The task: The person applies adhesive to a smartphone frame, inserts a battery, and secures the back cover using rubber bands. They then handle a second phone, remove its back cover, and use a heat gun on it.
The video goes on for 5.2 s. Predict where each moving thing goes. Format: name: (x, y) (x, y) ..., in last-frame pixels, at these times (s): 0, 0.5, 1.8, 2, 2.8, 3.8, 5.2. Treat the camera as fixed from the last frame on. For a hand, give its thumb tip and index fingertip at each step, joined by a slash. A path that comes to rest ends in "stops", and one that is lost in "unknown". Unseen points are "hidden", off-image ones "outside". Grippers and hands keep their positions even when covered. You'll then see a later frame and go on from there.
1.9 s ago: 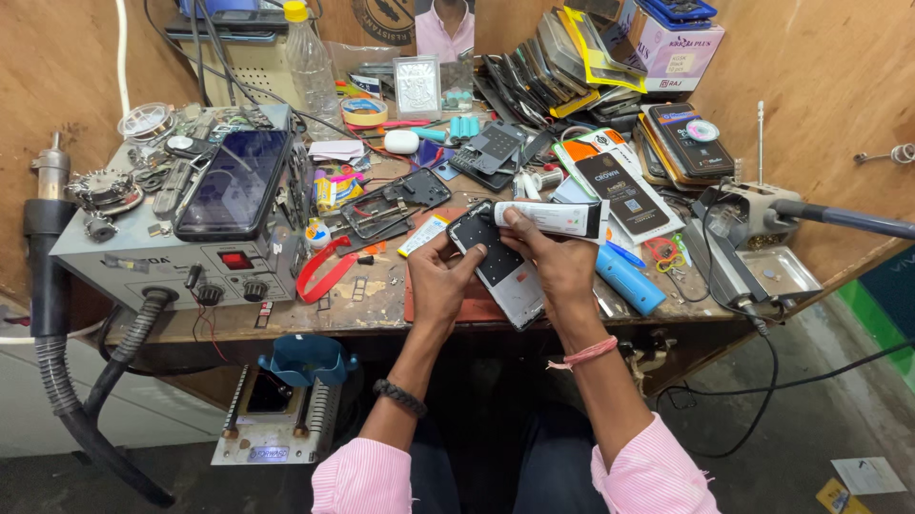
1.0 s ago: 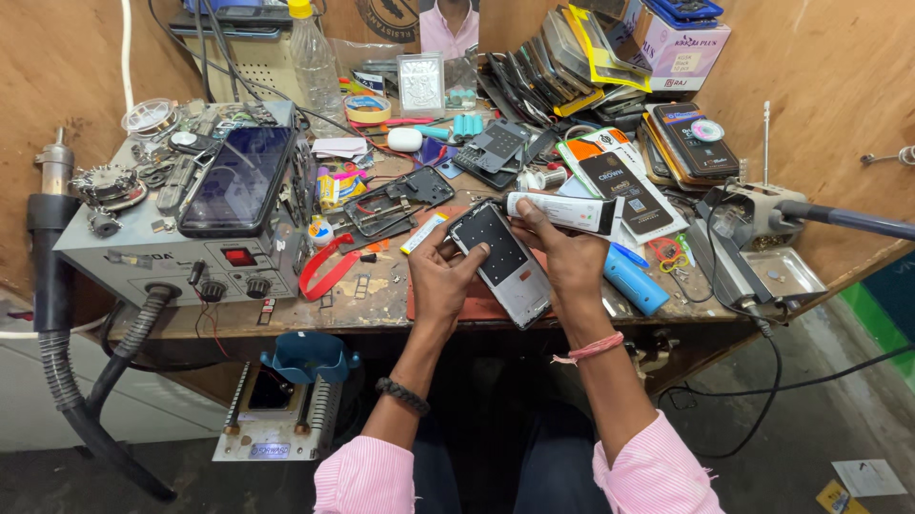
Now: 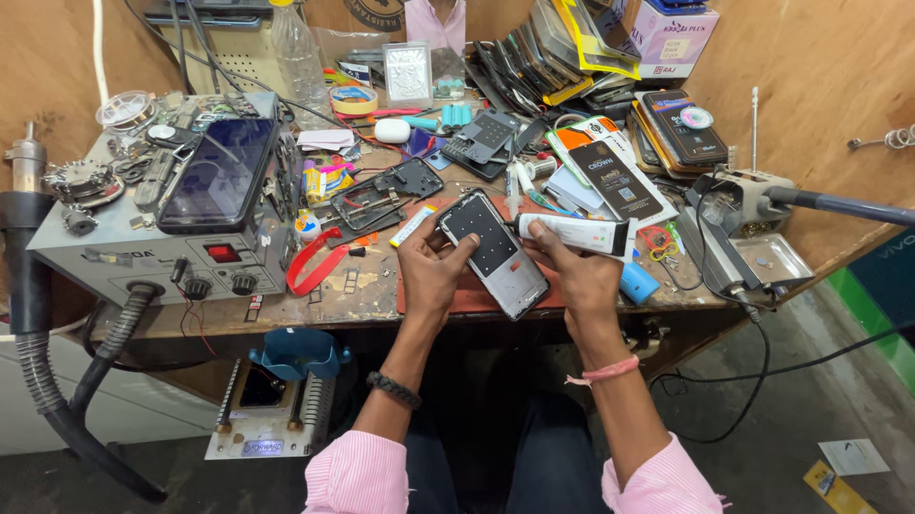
smartphone frame with exposed internals: (492, 254) (495, 254) (492, 256) (494, 253) (495, 251) (456, 301) (485, 280)
white and black adhesive tube: (578, 234) (607, 282) (603, 307) (627, 313) (629, 317) (624, 359) (439, 244)
left hand: (475, 236)/(466, 208) (476, 237)/(465, 207) (478, 238)/(467, 206) (477, 236)/(466, 207) (472, 233)/(464, 214) (431, 309)/(394, 306) (413, 238)/(408, 216)
right hand: (540, 229)/(545, 218) (568, 273)/(583, 251) (561, 295)/(569, 282) (585, 298)/(595, 285) (663, 315)/(613, 302) (656, 357)/(615, 350) (485, 279)/(467, 256)

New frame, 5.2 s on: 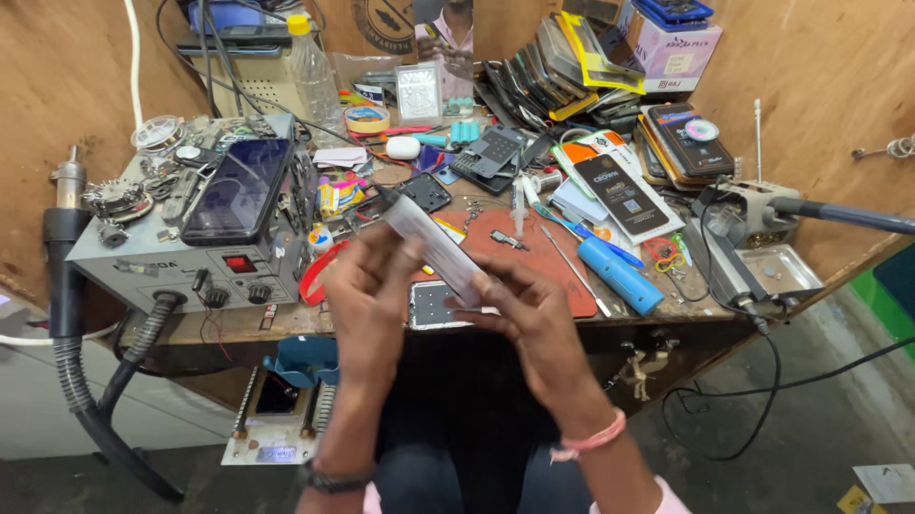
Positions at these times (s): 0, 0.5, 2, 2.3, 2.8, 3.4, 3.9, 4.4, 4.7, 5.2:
white and black adhesive tube: (440, 251) (376, 211) (546, 320) (560, 325) (562, 328) (562, 330) (570, 336) (558, 350) (542, 360) (557, 346)
left hand: (415, 246)/(411, 225) (374, 196)/(357, 190) (502, 306)/(503, 276) (514, 316)/(517, 285) (522, 326)/(527, 293) (523, 325)/(528, 293) (519, 324)/(522, 301) (492, 336)/(499, 313) (499, 349)/(507, 331) (469, 318)/(462, 273)
right hand: (484, 285)/(468, 263) (578, 191)/(582, 173) (530, 343)/(528, 295) (538, 349)/(544, 296) (541, 349)/(547, 298) (540, 352)/(546, 301) (538, 353)/(548, 300) (522, 363)/(531, 312) (506, 371)/(519, 322) (522, 353)/(542, 308)

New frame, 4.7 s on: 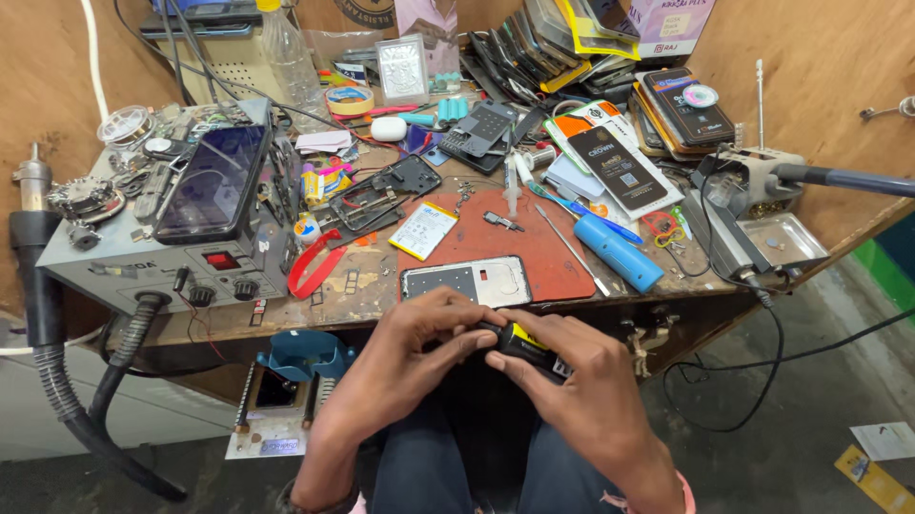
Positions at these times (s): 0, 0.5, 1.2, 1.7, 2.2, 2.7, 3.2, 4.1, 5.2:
smartphone frame with exposed internals: (465, 283) (465, 283) (465, 283) (465, 283) (465, 283) (465, 283) (467, 278) (471, 240) (454, 278)
white and black adhesive tube: (532, 350) (547, 335) (508, 343) (393, 135) (376, 142) (364, 147) (355, 151) stops
black Crown replacement screen: (616, 167) (616, 167) (616, 167) (616, 167) (604, 152) (600, 146) (630, 99) (607, 81) (528, 176)
left hand: (486, 343)/(494, 322) (454, 311)/(445, 264) (476, 334)/(478, 322) (391, 149)/(361, 138) (354, 158)/(328, 132) (381, 165)/(352, 139) (425, 337)/(419, 262) (454, 261)/(439, 203) (412, 326)/(398, 262)
right hand: (495, 364)/(506, 312) (510, 345)/(530, 297) (480, 357)/(492, 302) (546, 226)/(593, 146) (593, 193)/(636, 166) (596, 181)/(643, 139) (613, 138)/(668, 88) (609, 125)/(594, 84) (545, 210)/(536, 164)

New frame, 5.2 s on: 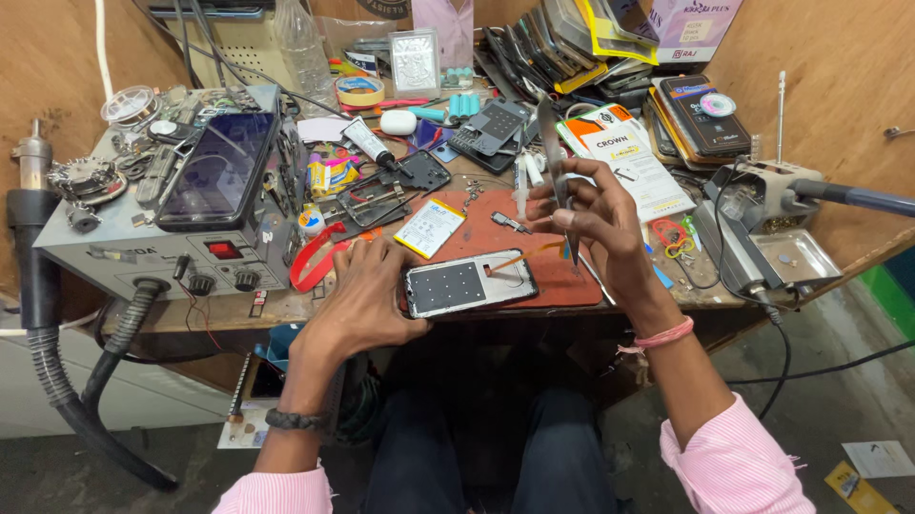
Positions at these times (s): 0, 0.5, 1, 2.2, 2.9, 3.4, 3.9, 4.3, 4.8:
smartphone frame with exposed internals: (470, 283) (470, 282) (470, 282) (446, 271) (461, 278) (460, 282) (463, 283) (473, 287) (472, 284)
black Crown replacement screen: (558, 183) (537, 180) (504, 194) (471, 244) (457, 258) (457, 260) (459, 262) (464, 265) (470, 265)
left hand: (419, 324)/(408, 259) (419, 323)/(408, 263) (422, 329)/(406, 268) (442, 298)/(421, 223) (432, 294)/(419, 225) (435, 297)/(423, 228) (433, 297)/(423, 229) (430, 302)/(423, 232) (421, 267)/(418, 235)
right hand: (563, 215)/(556, 167) (554, 226)/(540, 172) (531, 245)/(512, 183) (505, 286)/(485, 222) (493, 292)/(471, 235) (496, 295)/(473, 239) (505, 304)/(481, 229) (504, 281)/(492, 237) (512, 253)/(490, 229)

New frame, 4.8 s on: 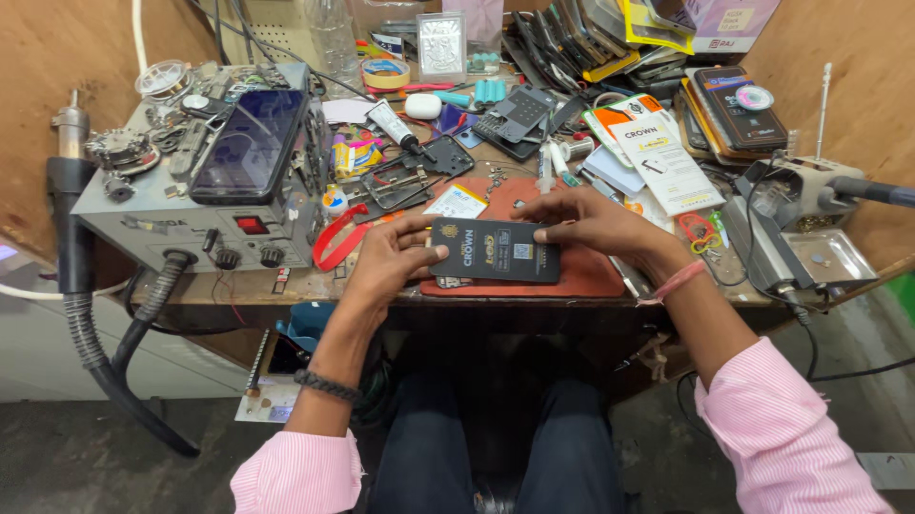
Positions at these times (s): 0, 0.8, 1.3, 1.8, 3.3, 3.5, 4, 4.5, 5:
smartphone frame with exposed internals: (493, 271) (498, 266) (479, 219) (546, 248) (537, 301) (539, 297) (541, 305) (533, 313) (536, 311)
black Crown replacement screen: (495, 251) (500, 245) (485, 203) hidden hidden hidden hidden hidden hidden
left hand: (443, 252)/(441, 220) (446, 228)/(450, 213) (466, 173)/(468, 173) (519, 189)/(515, 174) (514, 222)/(525, 209) (516, 255)/(512, 209) (503, 283)/(508, 226) (504, 294)/(495, 236) (505, 281)/(494, 237)
right hand: (535, 242)/(513, 217) (554, 244)/(551, 220) (518, 246)/(511, 171) (548, 250)/(506, 237) (550, 301)/(491, 280) (572, 272)/(500, 281) (591, 265)/(503, 283) (587, 274)/(493, 295) (593, 272)/(499, 295)

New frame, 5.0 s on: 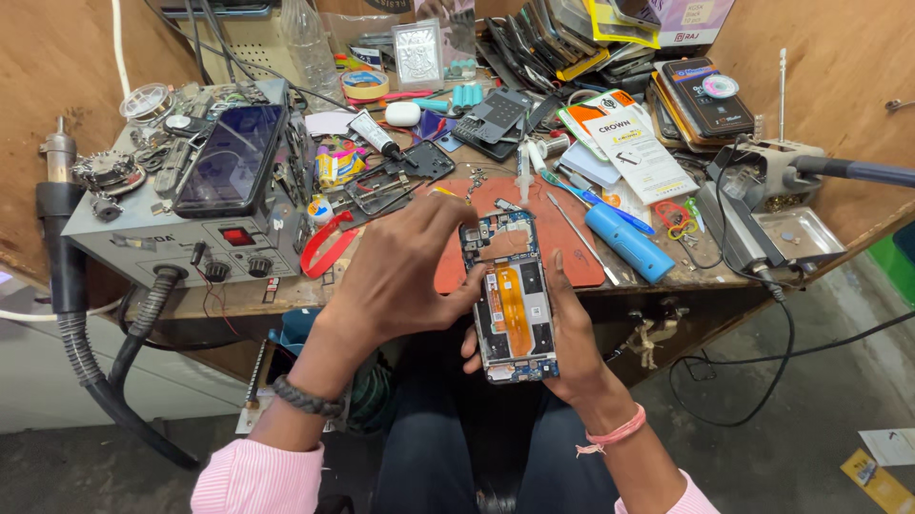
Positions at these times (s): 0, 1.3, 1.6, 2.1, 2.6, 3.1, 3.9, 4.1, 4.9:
smartphone frame with exposed internals: (510, 297) (506, 263) (505, 268) (504, 272) (504, 272) (503, 273) (518, 267) (512, 269) (501, 254)
left hand: (479, 270)/(465, 228) (493, 237)/(486, 203) (488, 247)/(484, 205) (488, 244)/(481, 211) (487, 249)/(484, 213) (487, 246)/(482, 214) (501, 238)/(494, 209) (499, 237)/(494, 207) (490, 235)/(489, 217)
right hand: (562, 255)/(475, 284) (520, 227)/(499, 222) (518, 230)/(498, 224) (516, 235)/(498, 227) (514, 237)/(499, 231) (507, 247)/(496, 232) (509, 245)/(509, 231) (518, 246)/(507, 230) (515, 259)/(506, 238)

